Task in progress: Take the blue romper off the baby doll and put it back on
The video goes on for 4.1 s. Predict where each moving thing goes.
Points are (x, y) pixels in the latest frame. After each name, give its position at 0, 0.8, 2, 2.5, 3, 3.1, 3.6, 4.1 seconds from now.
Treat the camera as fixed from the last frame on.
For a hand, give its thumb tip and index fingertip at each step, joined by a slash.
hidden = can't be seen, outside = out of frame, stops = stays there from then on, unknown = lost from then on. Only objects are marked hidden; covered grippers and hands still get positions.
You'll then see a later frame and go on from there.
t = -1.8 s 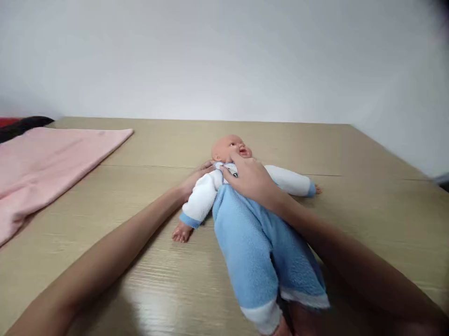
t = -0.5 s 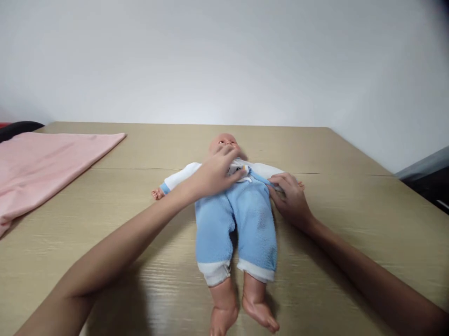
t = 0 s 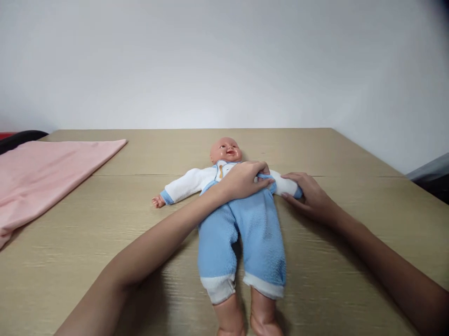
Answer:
left hand: (272, 181)/(267, 178) (277, 174)/(269, 171) (257, 167)/(259, 167) (244, 160)/(248, 160) (239, 166)/(247, 161) (238, 166)/(246, 162) (244, 166)/(248, 164) (248, 159)/(244, 158)
right hand: (284, 195)/(281, 178) (269, 184)/(267, 169) unknown

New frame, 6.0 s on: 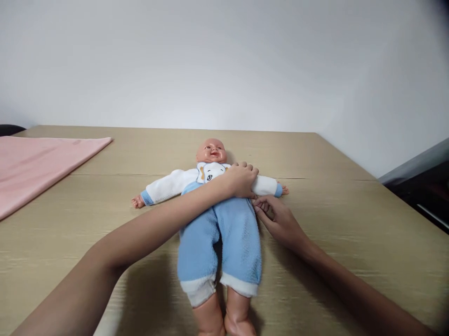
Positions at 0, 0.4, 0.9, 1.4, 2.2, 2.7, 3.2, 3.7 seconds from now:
baby doll: (217, 198) (216, 198) (214, 189) (192, 187) (172, 185) (162, 183) stops
blue fleece romper: (219, 227) (218, 228) (214, 223) (194, 223) (171, 224) (156, 227) (155, 226) (150, 229)
left hand: (253, 194)/(254, 177) (256, 187)/(251, 175) (242, 152)/(241, 150) (172, 137)/(178, 135) (151, 159)/(162, 156) unknown
right hand: (256, 206)/(256, 207) (258, 210)/(256, 210) (255, 207)/(254, 208) (256, 207)/(254, 208) (202, 185)/(205, 180) (172, 185)/(175, 175) (176, 173)/(179, 175) (179, 190)/(189, 192)

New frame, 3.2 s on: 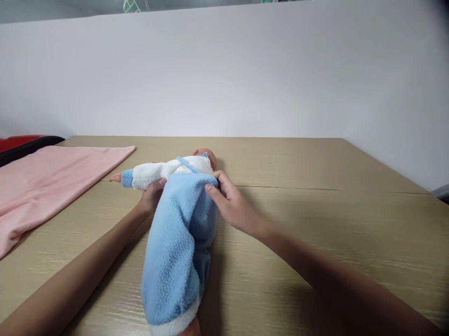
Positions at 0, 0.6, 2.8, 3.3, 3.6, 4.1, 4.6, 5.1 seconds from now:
baby doll: (188, 192) (185, 193) (184, 190) (185, 190) (185, 190) (186, 190) (186, 189) (220, 193)
blue fleece romper: (181, 238) (174, 240) (173, 241) (176, 238) (177, 237) (179, 234) (176, 237) (217, 241)
left hand: (171, 174)/(178, 176) (164, 172)/(155, 185) unknown
right hand: (204, 184)/(206, 186) (206, 202)/(214, 204) (211, 197)/(211, 197) (220, 198)/(225, 199) (222, 198)/(226, 199) (224, 199)/(227, 200) (225, 200)/(228, 197) (244, 175)/(232, 173)

